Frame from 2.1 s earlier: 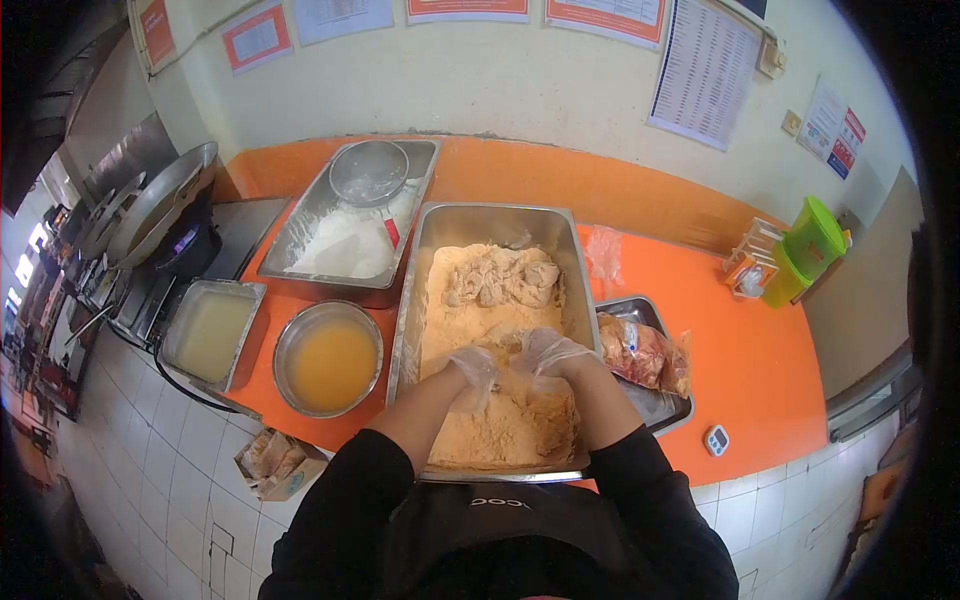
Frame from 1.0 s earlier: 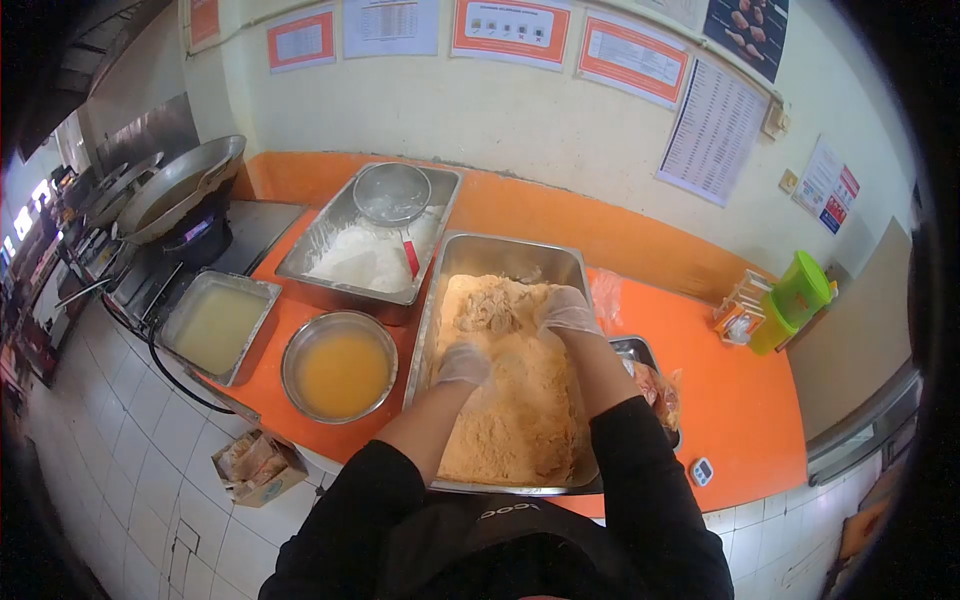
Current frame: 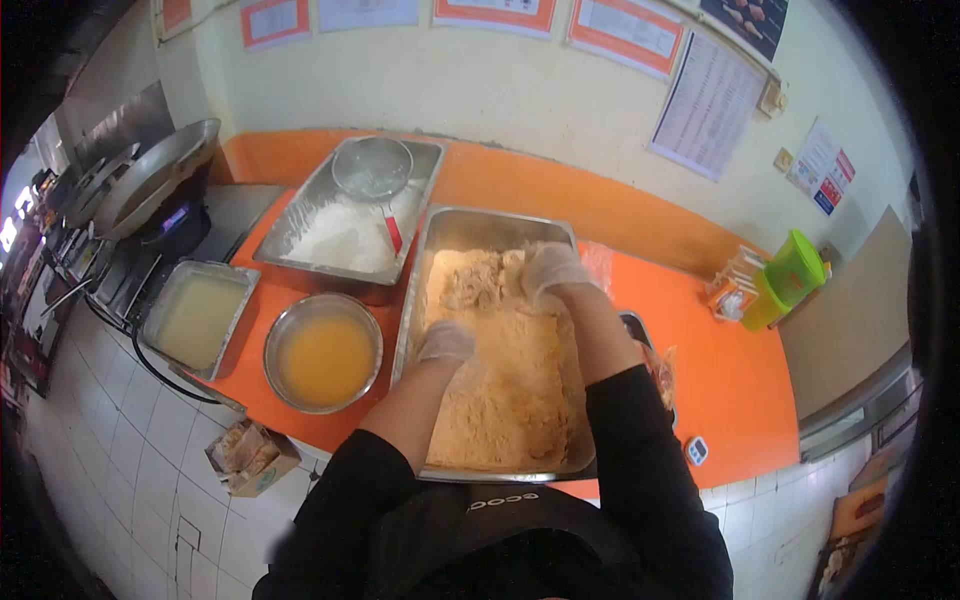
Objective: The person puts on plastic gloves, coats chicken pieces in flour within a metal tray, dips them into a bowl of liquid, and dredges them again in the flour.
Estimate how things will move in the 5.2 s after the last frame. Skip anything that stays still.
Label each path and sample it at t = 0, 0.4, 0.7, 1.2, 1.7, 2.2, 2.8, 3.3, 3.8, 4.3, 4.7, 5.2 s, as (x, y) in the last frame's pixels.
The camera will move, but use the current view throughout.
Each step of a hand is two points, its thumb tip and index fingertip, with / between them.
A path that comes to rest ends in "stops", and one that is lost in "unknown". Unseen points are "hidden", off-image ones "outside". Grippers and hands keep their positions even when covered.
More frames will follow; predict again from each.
flour-coated chicken piece: (525, 274) (546, 300) (546, 300) (546, 300) (546, 300) (546, 300) (546, 300) (546, 300) hidden hidden hidden hidden
handful of chicken pieces: hidden hidden hidden hidden (512, 383) (512, 383) (512, 383) (512, 383) (508, 368) (519, 365) (510, 375) hidden
left hand: (467, 338)/(461, 340) (487, 389)/(476, 378) (463, 417)/(462, 401) (479, 372)/(467, 340) (477, 322)/(457, 299) (461, 311)/(461, 325) (490, 338)/(457, 303) (489, 355)/(466, 356) (517, 389)/(504, 381) (532, 388)/(514, 380) (492, 373)/(483, 372) (553, 382)/(529, 363)
right hand: (532, 281)/(533, 267) (536, 435)/(535, 428) (521, 455)/(519, 452) (498, 393)/(490, 384) (493, 436)/(492, 435) (469, 405)/(483, 406) (466, 390)/(470, 385) (546, 352)/(543, 349) (523, 269)/(524, 270) (508, 265)/(507, 264) (551, 283)/(547, 278) (549, 318)/(546, 313)

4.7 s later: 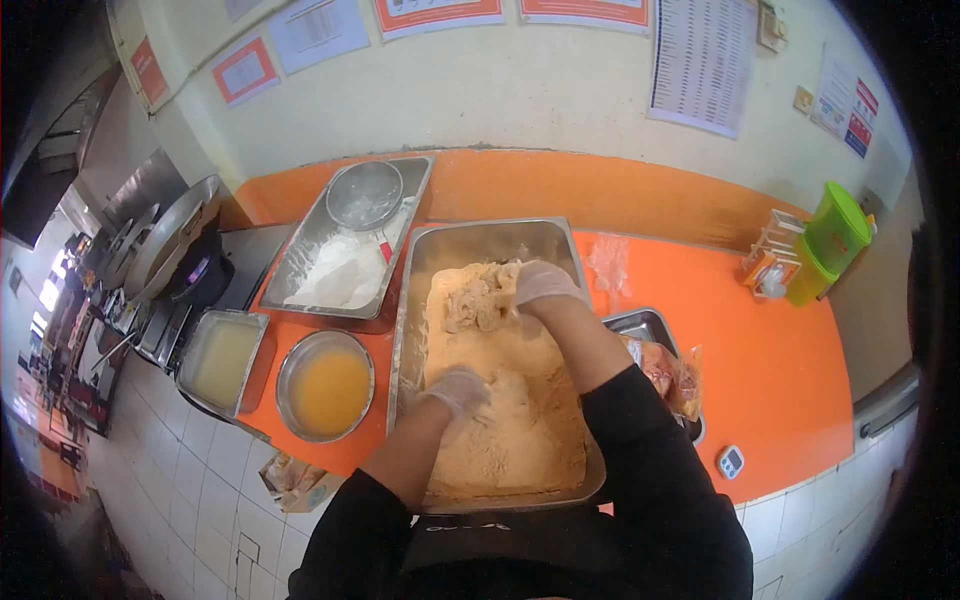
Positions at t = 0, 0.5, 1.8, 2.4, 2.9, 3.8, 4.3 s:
handful of chicken pieces: (506, 396) hidden (477, 378) (337, 388) (315, 385) (334, 400) (303, 375)
handful of chicken pieces: hidden hidden hidden (479, 366) (340, 381) (365, 384) (329, 371)
left hand: (486, 395)/(480, 394) (536, 409)/(512, 388) (469, 383)/(466, 374) (316, 377)/(319, 370) (288, 377)/(288, 373) (312, 406)/(305, 401) (275, 375)/(267, 370)
right hand: (528, 299)/(527, 292) (537, 335)/(536, 329) unknown

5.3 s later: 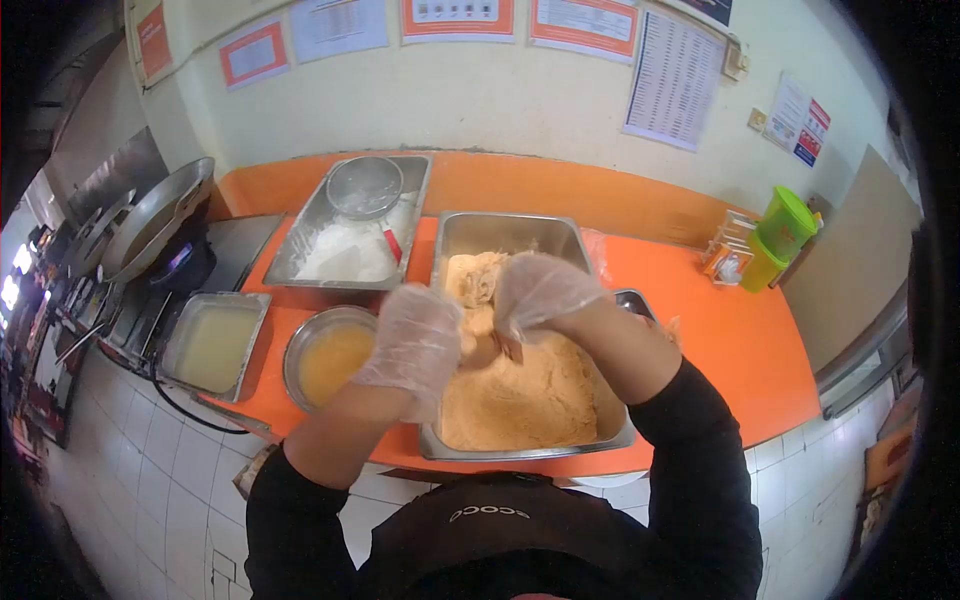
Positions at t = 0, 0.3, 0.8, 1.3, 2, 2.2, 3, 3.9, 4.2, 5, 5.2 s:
handful of chicken pieces: (474, 330) (491, 406) stops
handful of chicken pieces: (510, 345) (546, 399) stops
handful of chicken pieces: hidden (488, 282) (485, 284) (484, 285) (349, 313) (325, 350) hidden (313, 349) (380, 299) (490, 372) (490, 372)
handful of chicken pieces: hidden (538, 282) (532, 288) (542, 276) (396, 297) (354, 342) hidden (352, 335) (440, 291) (532, 382) (532, 382)
left hand: (443, 336)/(438, 330) (486, 337)/(484, 338) (495, 272)/(488, 271) (487, 270)/(487, 263) (350, 309)/(339, 311) (328, 350)/(316, 347) (341, 375)/(338, 373) (300, 348)/(292, 341) (374, 298)/(359, 300) (522, 262)/(503, 267) (509, 282)/(501, 285)
right hand: (517, 326)/(525, 315) (545, 337)/(548, 330) (532, 266)/(533, 265) (537, 258)/(538, 259) (416, 279)/(420, 273) (362, 324)/(367, 320) (351, 354)/(355, 347) (356, 329)/(361, 327) (455, 285)/(457, 277) (510, 315)/(517, 316) (505, 313)/(510, 316)

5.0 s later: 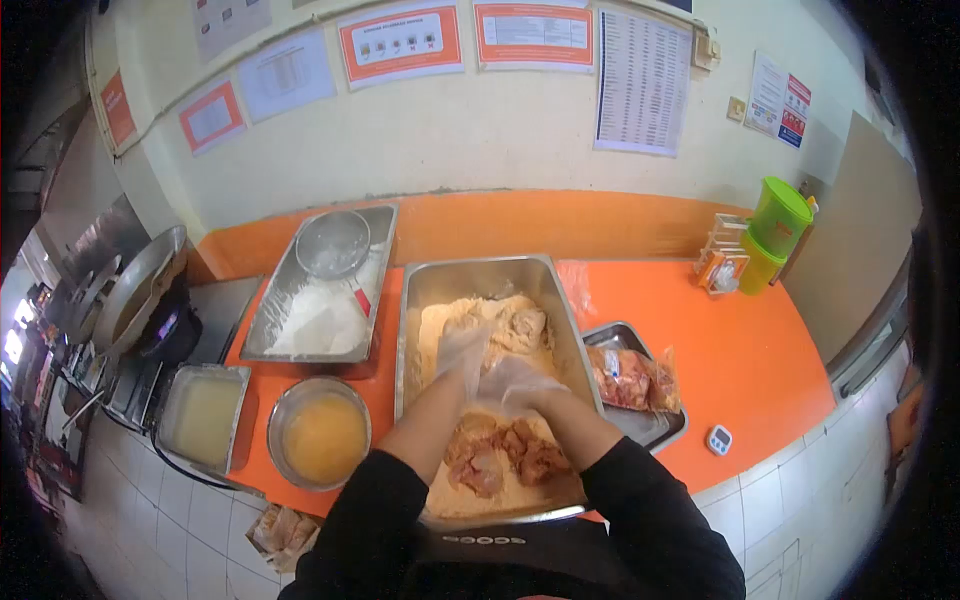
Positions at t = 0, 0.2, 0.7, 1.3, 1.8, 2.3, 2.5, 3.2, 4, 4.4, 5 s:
handful of chicken pieces: (463, 330) (463, 330) (463, 332) (467, 333) (479, 330) (486, 331) (477, 330) (314, 409) (319, 438) (315, 434) hidden
handful of chicken pieces: (521, 328) (521, 328) (508, 323) (515, 330) (532, 342) (528, 356) (533, 357) (491, 392) (311, 430) (309, 432) (320, 427)
left hand: (485, 323)/(469, 326) (480, 338)/(475, 338) (456, 330)/(445, 337) (476, 340)/(463, 325) (484, 338)/(479, 330) (496, 332)/(487, 321) (484, 330)/(480, 320) (289, 426)/(285, 416) (300, 443)/(298, 434) (298, 440)/(297, 430) (307, 450)/(303, 443)
right hand: (470, 390)/(482, 384) (468, 385)/(478, 382) (510, 336)/(514, 330) (524, 324)/(525, 322) (539, 345)/(540, 339) (530, 353)/(537, 348) (533, 348)/(541, 342) (492, 384)/(492, 372) (329, 438)/(328, 431) (333, 449)/(329, 440) (340, 423)/(341, 418)

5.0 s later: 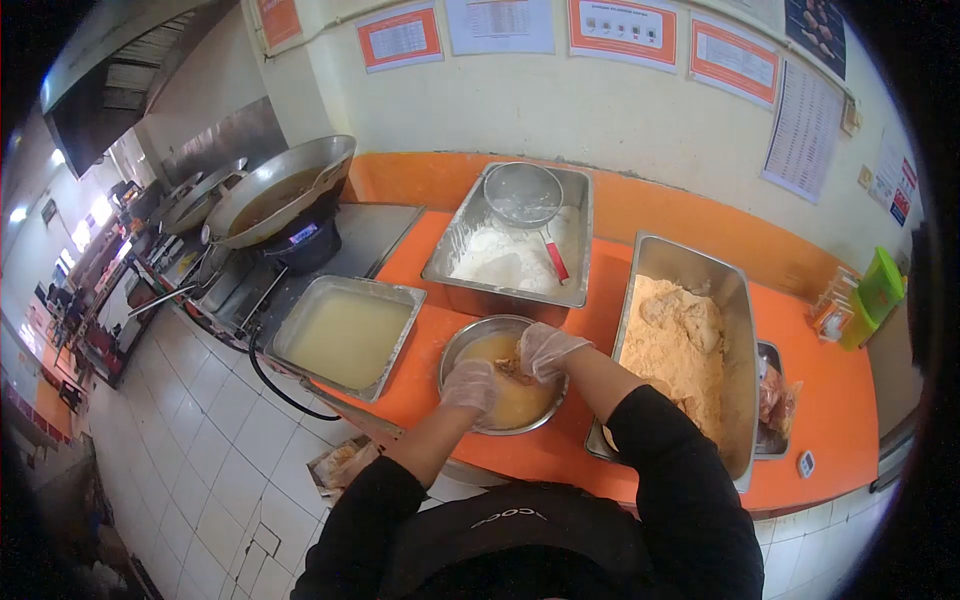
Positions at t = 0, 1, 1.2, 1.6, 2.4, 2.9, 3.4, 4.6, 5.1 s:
handful of chicken pieces: hidden (491, 377) (489, 371) (502, 354) (667, 412) stops
handful of chicken pieces: (511, 367) (515, 357) (512, 354) (525, 343) (686, 411) stops
handful of chicken pieces: (660, 309) (660, 309) (660, 309) (660, 309) (660, 309) (666, 308) (654, 308) (647, 319) (645, 342)
left hand: (488, 390)/(483, 382) (479, 384)/(471, 374) (478, 383)/(470, 368) (478, 343)/(471, 338) (688, 389)/(675, 381) (683, 304)/(666, 298) (672, 313)/(668, 310) (673, 321)/(662, 302) (683, 333)/(684, 305)
right hand: (539, 367)/(537, 363) (538, 358)/(538, 357) (533, 351)/(534, 349) (526, 347)/(540, 334) (714, 405)/(714, 402) (726, 325)/(726, 325) (713, 309)/(712, 306) (721, 337)/(721, 327) unknown

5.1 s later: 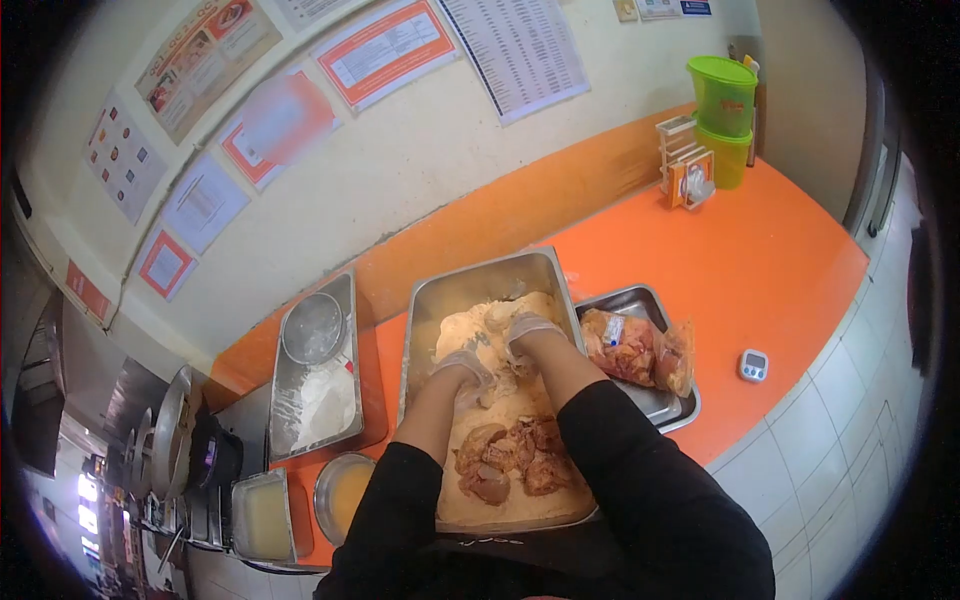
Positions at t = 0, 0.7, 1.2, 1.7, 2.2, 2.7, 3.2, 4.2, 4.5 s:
handful of chicken pieces: (480, 384) (465, 401) (334, 488) (349, 518) (356, 513) (339, 523) (332, 511) (477, 466) (469, 460)
handful of chicken pieces: (507, 355) (507, 366) (387, 431) (338, 506) (353, 499) (348, 506) (331, 508) (515, 460) (525, 446)
left hand: (486, 372)/(476, 339) (452, 387)/(444, 379) (310, 480)/(302, 472) (337, 518)/(329, 509) (352, 512)/(346, 498) (334, 521)/(325, 511) (315, 512)/(307, 504) (457, 459)/(451, 452) (462, 399)/(450, 389)

